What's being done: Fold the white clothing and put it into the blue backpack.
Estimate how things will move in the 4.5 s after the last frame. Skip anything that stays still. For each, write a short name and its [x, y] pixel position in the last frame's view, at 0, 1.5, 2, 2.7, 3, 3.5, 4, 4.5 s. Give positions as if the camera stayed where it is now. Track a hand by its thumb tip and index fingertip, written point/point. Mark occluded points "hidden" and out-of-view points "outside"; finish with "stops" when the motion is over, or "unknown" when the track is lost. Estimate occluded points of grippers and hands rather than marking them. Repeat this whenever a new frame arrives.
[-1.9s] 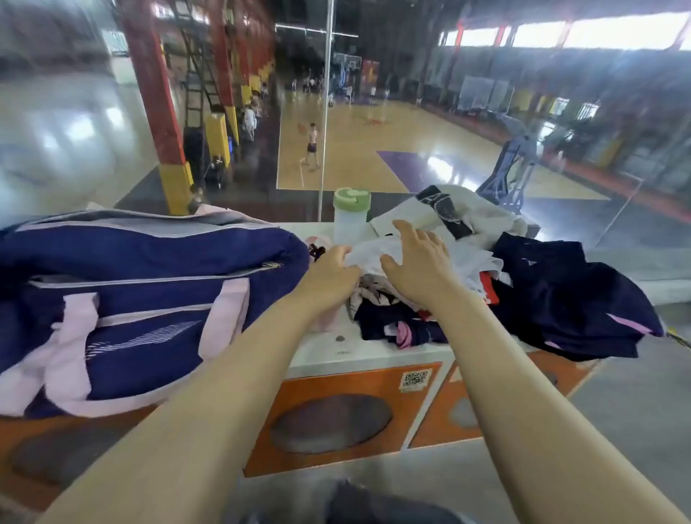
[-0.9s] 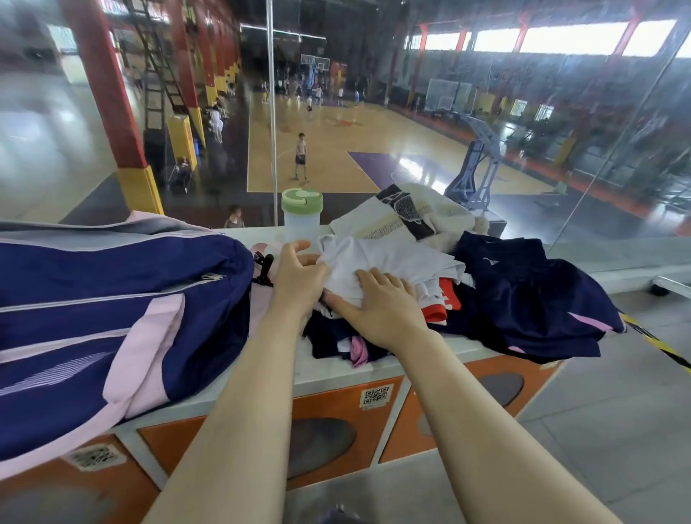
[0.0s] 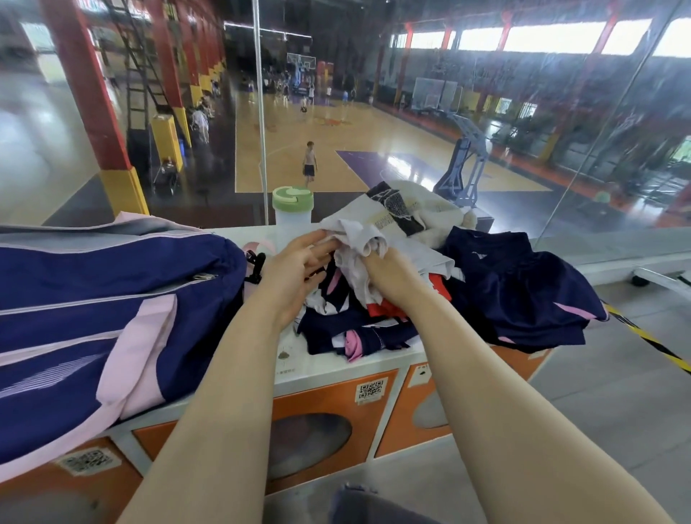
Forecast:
white garment with red trim: [378, 254] [387, 266] [396, 258] [402, 251] [351, 224] [203, 238] [199, 220] [211, 239]
blue duffel bag with pink straps: [108, 333] [108, 333] [108, 333] [108, 333] [108, 333] [108, 333] [108, 333] [2, 344]
left hand: [316, 264]/[328, 234] [385, 260]/[355, 239] [398, 251]/[387, 255] [395, 252]/[374, 234] [343, 224]/[321, 211] [192, 232]/[201, 221] [138, 227]/[142, 232] [130, 292]/[131, 240]
right hand: [369, 270]/[369, 256] [389, 258]/[402, 255] [405, 253]/[404, 271] [432, 237]/[431, 247] [385, 217]/[374, 184] [192, 203]/[204, 222] [201, 219]/[209, 217] [216, 233]/[207, 229]

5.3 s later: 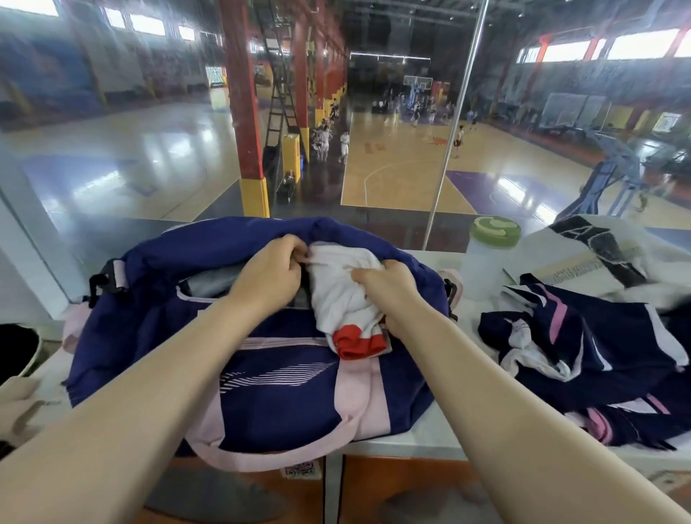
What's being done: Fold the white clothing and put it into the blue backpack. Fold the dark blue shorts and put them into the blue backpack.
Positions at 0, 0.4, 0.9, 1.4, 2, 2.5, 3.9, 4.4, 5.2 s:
white garment with red trim: [345, 294] [342, 280] [334, 281] [366, 287] [378, 267] [390, 258] [411, 284] stops
blue duffel bag with pink straps: [259, 335] [260, 332] [258, 340] [264, 337] [288, 331] [316, 328] [285, 320] stops
navy shorts with pink and white stripes: [594, 340] [594, 340] [594, 340] [594, 340] [594, 340] [594, 340] [688, 370] [687, 370] outside
left hand: [293, 260]/[304, 247] [321, 315]/[312, 320] [327, 312]/[321, 333] [364, 298]/[357, 259] [389, 300]/[388, 263] [415, 298]/[413, 275] [544, 308]/[545, 274] [525, 356]/[518, 329] [526, 318]/[538, 295]
right hand: [350, 276]/[358, 274] [352, 258]/[365, 253] [350, 265]/[378, 254] [393, 278]/[405, 254] [409, 250]/[411, 260] [421, 247]/[422, 255] [592, 310]/[585, 299] [555, 372]/[582, 339] [656, 339]/[621, 368]

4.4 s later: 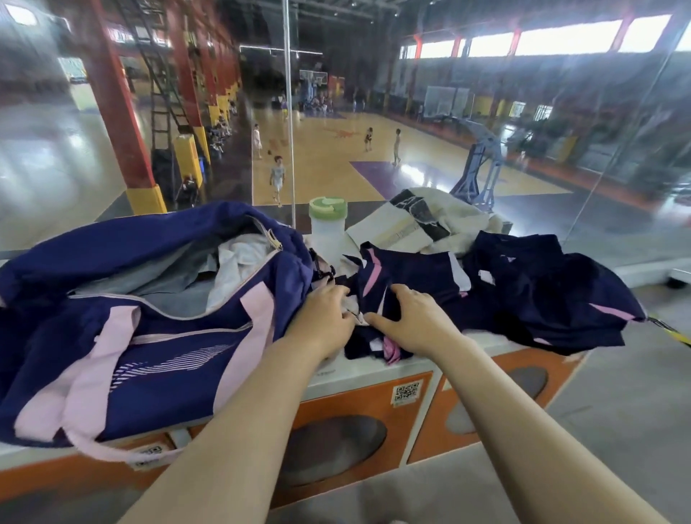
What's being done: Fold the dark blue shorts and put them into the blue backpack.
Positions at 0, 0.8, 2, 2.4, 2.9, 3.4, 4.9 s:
navy shorts with pink and white stripes: [399, 286] [402, 295] [414, 286] [416, 276] [403, 279] [441, 296] [437, 274]
left hand: [346, 307]/[345, 287] [338, 276]/[349, 256] [374, 281]/[361, 285] [364, 252]/[351, 258] [371, 244]/[383, 246] [400, 278]/[417, 263] [430, 264]/[428, 266]
right hand: [364, 314]/[392, 285] [425, 273]/[410, 300] [405, 283]/[390, 289] [371, 285]/[382, 278] [392, 292]/[389, 262] [434, 285]/[432, 278] [430, 279]/[436, 283]

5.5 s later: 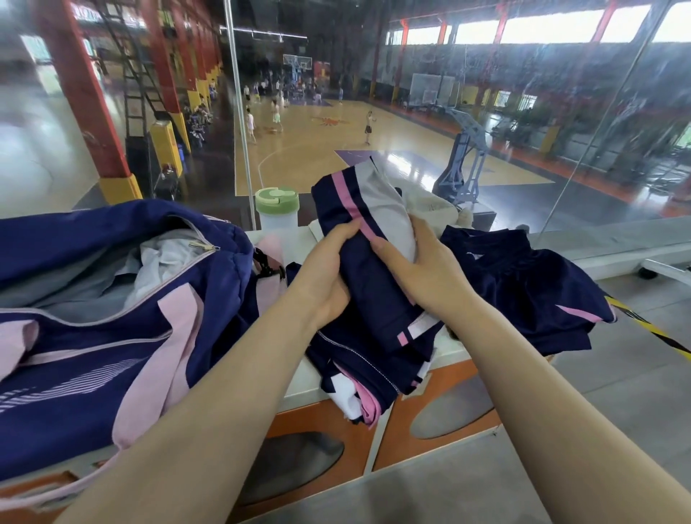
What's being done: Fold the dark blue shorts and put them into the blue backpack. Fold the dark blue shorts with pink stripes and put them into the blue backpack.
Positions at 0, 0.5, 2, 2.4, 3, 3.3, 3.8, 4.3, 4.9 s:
blue duffel bag with pink straps: [108, 335] [108, 335] [78, 368] [62, 363] [98, 356] [97, 357] [54, 348] [47, 359] [47, 359]
navy shorts with pink and white stripes: [373, 254] [302, 257] [117, 300] [81, 298] [113, 286] [138, 274] [126, 261] [86, 293] [86, 293]
navy shorts with pink and white stripes: [362, 365] [362, 365] [362, 365] [362, 365] [362, 365] [362, 365] [362, 365] [331, 351] [349, 343]
left hand: [365, 225]/[379, 222] [286, 227]/[294, 225] [8, 395]/[15, 389] outside/[10, 384] [116, 285]/[109, 256] [144, 285]/[133, 255] [137, 272]/[132, 265] [286, 291]/[287, 273] [323, 299]/[294, 286]
right hand: [375, 234]/[399, 211] [305, 233]/[305, 241] [113, 270]/[136, 263] [87, 282]/[141, 257] [107, 261]/[123, 264] [143, 257]/[155, 255] [181, 277]/[184, 255] [337, 301]/[343, 289] [353, 341]/[357, 327]

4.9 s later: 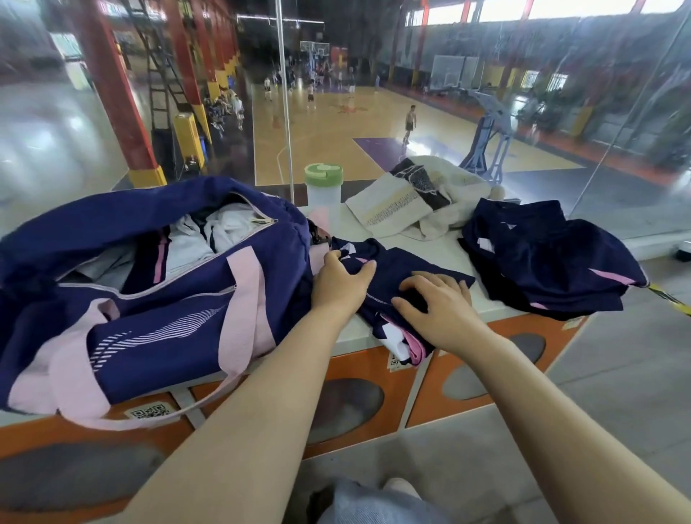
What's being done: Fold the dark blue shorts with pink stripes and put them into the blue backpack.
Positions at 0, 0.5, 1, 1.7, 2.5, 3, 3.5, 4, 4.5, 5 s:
blue duffel bag with pink straps: [151, 303] [151, 303] [151, 303] [151, 303] [151, 303] [151, 303] [151, 303] [185, 313] [181, 316] [172, 306]
navy shorts with pink and white stripes: [397, 294] [412, 278] [419, 281] [393, 274] [382, 277] [308, 242] [186, 272] [189, 285] [185, 274] [122, 261]
left hand: [370, 260]/[340, 251] [368, 251]/[355, 258] [375, 274]/[373, 257] [360, 280]/[363, 262] [370, 266]/[369, 256] [293, 230]/[303, 225] [137, 249]/[143, 234] [78, 262]/[73, 273] [55, 281]/[63, 226] [45, 280]/[46, 208]
right hand: [397, 297]/[398, 287] [455, 270]/[435, 245] [438, 288]/[475, 298] [418, 257]/[426, 229] [399, 257]/[408, 234] [307, 214]/[304, 220] [164, 247]/[169, 242] [152, 274]/[173, 272] [138, 265]/[162, 254] [90, 248]/[97, 258]

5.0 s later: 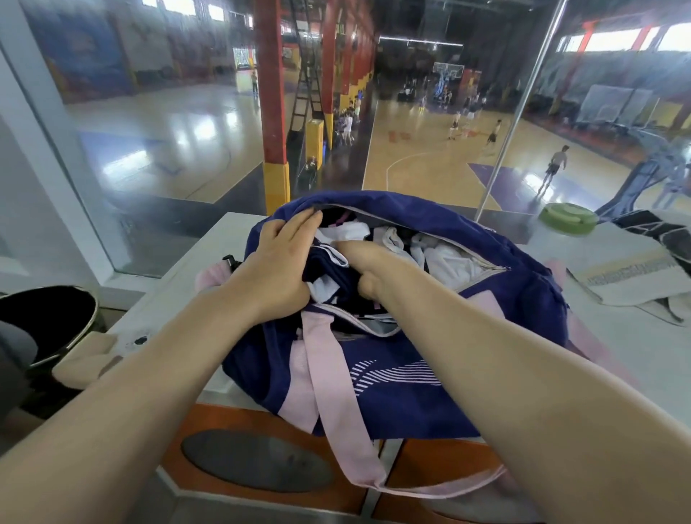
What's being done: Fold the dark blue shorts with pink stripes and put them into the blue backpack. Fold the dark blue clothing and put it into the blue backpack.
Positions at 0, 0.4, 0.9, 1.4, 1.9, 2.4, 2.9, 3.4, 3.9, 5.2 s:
blue duffel bag with pink straps: [389, 330] [385, 328] [387, 324] [389, 321] [400, 321] [468, 344] [602, 361] stops
navy shorts with pink and white stripes: [335, 265] [318, 257] [321, 248] [321, 248] [333, 255] stops
left hand: [299, 277]/[316, 208] [288, 260]/[317, 198] [277, 265]/[315, 210] [284, 261]/[323, 206] [342, 244]/[356, 214] [618, 325]/[587, 287] outside outside outside outside
right hand: [323, 249]/[320, 259] [309, 251]/[315, 246] [295, 271]/[302, 259] [301, 289]/[293, 263] [373, 258]/[377, 248] [630, 312]/[612, 299] outside outside outside outside

